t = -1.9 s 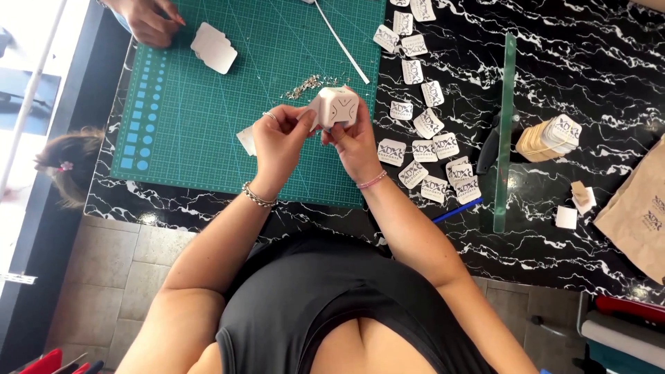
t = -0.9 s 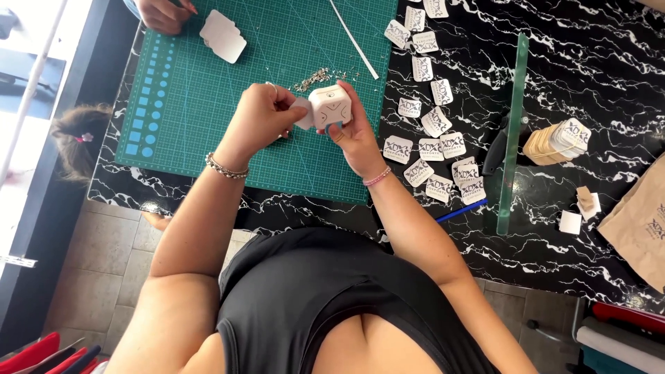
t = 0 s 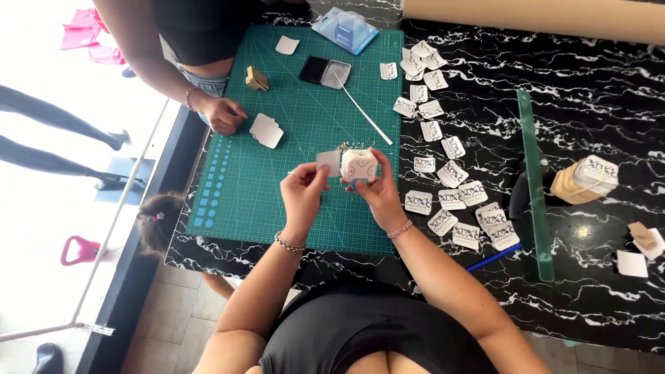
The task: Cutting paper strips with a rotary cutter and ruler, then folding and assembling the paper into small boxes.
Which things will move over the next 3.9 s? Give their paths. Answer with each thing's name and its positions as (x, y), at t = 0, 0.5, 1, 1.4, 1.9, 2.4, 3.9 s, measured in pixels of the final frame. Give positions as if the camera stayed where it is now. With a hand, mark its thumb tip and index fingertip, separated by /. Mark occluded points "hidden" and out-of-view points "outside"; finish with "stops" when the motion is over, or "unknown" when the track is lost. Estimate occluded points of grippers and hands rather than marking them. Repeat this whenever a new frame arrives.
small white card: (328, 163) (333, 174) (336, 170) (341, 166) (333, 165) (332, 173) (271, 142)
left hand: (328, 168)/(327, 168) (331, 177)/(329, 175) (337, 172)/(335, 171) (339, 168)/(335, 174) (330, 167)/(329, 172) (332, 174)/(330, 181) (302, 192)/(296, 189)
right hand: (358, 181)/(371, 149) (356, 184)/(367, 148) (360, 179)/(367, 148) (360, 179)/(369, 149) (362, 178)/(377, 153) (357, 182)/(364, 153) (371, 171)/(372, 152)

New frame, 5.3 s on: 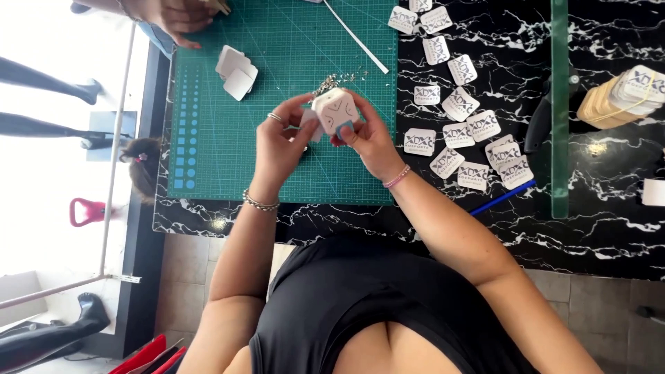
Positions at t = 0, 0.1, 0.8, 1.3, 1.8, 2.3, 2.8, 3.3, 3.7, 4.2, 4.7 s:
white corner punch with blue button: (336, 111) (341, 108) (342, 111) (344, 105) (344, 106) (348, 100) (341, 107) (338, 114) (339, 107) (337, 114) (340, 114)
left hand: (315, 122)/(311, 97) (312, 121)/(311, 104) (311, 112)/(295, 105) (302, 114)/(291, 114) (317, 118)/(304, 122) (312, 121)/(305, 108) (310, 122)/(298, 102) (317, 130)/(306, 115) (302, 115)/(292, 117) (310, 120)/(295, 115) (313, 126)/(302, 111)
right hand: (342, 128)/(346, 91) (347, 123)/(352, 90) (343, 129)/(352, 92) (349, 121)/(355, 87) (349, 122)/(352, 92) (353, 115)/(356, 86) (346, 122)/(353, 84) (342, 129)/(346, 97) (348, 121)/(350, 92) (338, 132)/(345, 86) (339, 131)/(347, 86)

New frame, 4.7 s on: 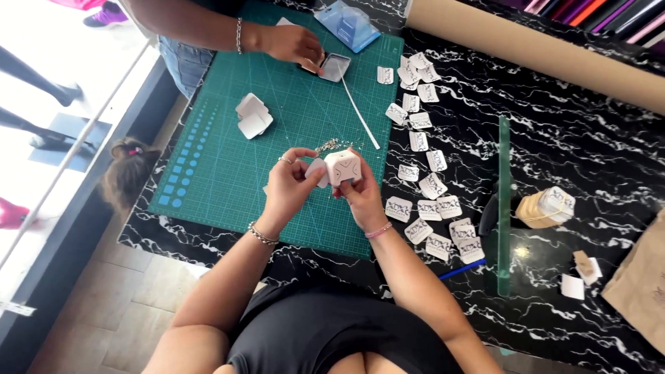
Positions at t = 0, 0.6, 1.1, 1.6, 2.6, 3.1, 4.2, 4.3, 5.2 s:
small white card: (318, 172) (248, 116) hidden hidden hidden hidden hidden hidden hidden
pile of rounded white cards: (253, 114) (253, 114) (257, 115) (265, 122) (246, 113) (210, 113) hidden hidden hidden
left hand: (321, 172)/(315, 158) (245, 121)/(241, 119) (254, 130)/(238, 120) (263, 118)/(264, 115) (249, 121)/(250, 108) (215, 114)/(213, 103) (288, 107)/(300, 103) (327, 139)/(334, 139) (322, 152)/(327, 144)
right hand: (341, 182)/(353, 148) (349, 174)/(356, 149) (344, 173)/(346, 149) (345, 174)/(347, 149) (348, 176)/(354, 147) (344, 175)/(351, 147) (354, 171)/(354, 150) stops

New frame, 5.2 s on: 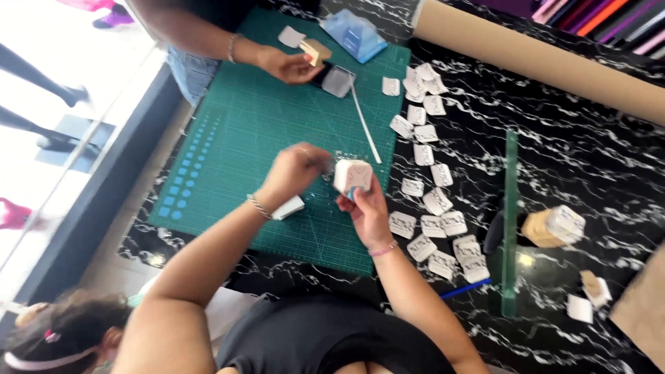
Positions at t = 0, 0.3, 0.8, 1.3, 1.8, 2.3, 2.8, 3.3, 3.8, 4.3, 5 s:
white corner punch with blue button: (353, 178) (352, 176) (351, 176) (352, 176) (349, 177) (350, 177) (357, 174) (366, 173) (329, 221) (345, 166) (348, 170)
pile of rounded white cards: hidden (242, 134) (231, 138) stops
small white card: (290, 207) (290, 207) (290, 207) (285, 199) (263, 174) (305, 153) (278, 137) (321, 156) (282, 183) (286, 186) (324, 181)
left hand: (324, 166)/(329, 159) (251, 137)/(242, 116) (225, 138)/(216, 124) (279, 194)/(274, 192) (253, 167)/(254, 169) (299, 156)/(299, 162) (267, 130)/(267, 134) (309, 150)/(308, 152) (264, 180)/(268, 173) (273, 186)/(275, 177) (315, 184)/(306, 167)
right hand: (356, 188)/(362, 166) (354, 189)/(354, 165) (355, 187)/(353, 166) (357, 186)/(362, 164) (353, 188)/(352, 167) (353, 189)/(352, 168) (360, 185)/(357, 168) (372, 183)/(366, 167) (341, 222)/(321, 215) (357, 166)/(345, 160) (356, 182)/(358, 159)

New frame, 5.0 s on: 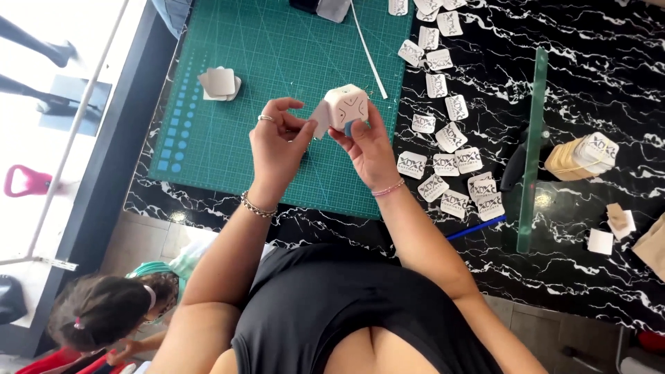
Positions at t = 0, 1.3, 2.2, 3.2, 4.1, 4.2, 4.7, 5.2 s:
white corner punch with blue button: (347, 107) (343, 110) (349, 106) (347, 107) (335, 119) (335, 118) (334, 121) (340, 114)
small white card: (320, 119) (312, 113) (314, 116) (309, 122) (310, 132) (311, 130) (310, 135) (305, 129)
left hand: (312, 124)/(299, 106) (309, 110)/(295, 114) (309, 118)/(307, 99) (307, 125)/(304, 112) (308, 130)/(289, 108) (310, 130)/(290, 110) (305, 133)/(288, 113) (302, 135)/(306, 116)
right hand: (357, 119)/(358, 94) (344, 129)/(357, 101) (352, 125)/(361, 99) (352, 125)/(360, 99) (341, 136)/(344, 106) (343, 134)/(346, 105) (338, 138)/(342, 111) (346, 131)/(355, 102)

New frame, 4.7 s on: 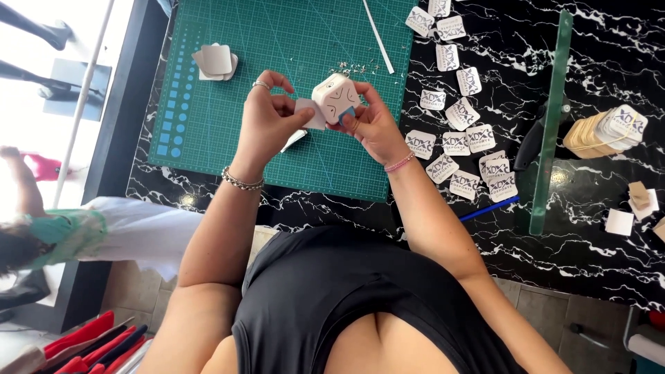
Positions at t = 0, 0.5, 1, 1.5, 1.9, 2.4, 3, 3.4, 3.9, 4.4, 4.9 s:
white corner punch with blue button: (336, 99) (342, 91) (338, 95) (345, 96) (342, 91) (337, 95) (350, 85) (339, 93) (339, 92) (333, 97) (335, 97)
small white card: (310, 114) (304, 108) (296, 98) (313, 111) (303, 102) (304, 100) (299, 103) (300, 104) stops
left hand: (305, 113)/(286, 92) (302, 115)/(305, 94) (292, 102)/(288, 93) (316, 112)/(305, 104) (301, 102)/(293, 90) (303, 99)/(287, 100) (300, 98)/(290, 83) (299, 103)/(288, 87) (297, 103)/(289, 87) (303, 105)/(293, 89) (306, 104)/(297, 84)
right hand: (340, 116)/(343, 87) (348, 110)/(357, 77) (343, 112)/(350, 84) (346, 112)/(357, 93) (348, 108)/(355, 80) (340, 114)/(352, 81) (355, 103)/(363, 75) (345, 111)/(352, 81) (345, 113)/(354, 79) (339, 116)/(348, 78) (338, 115)/(345, 89)

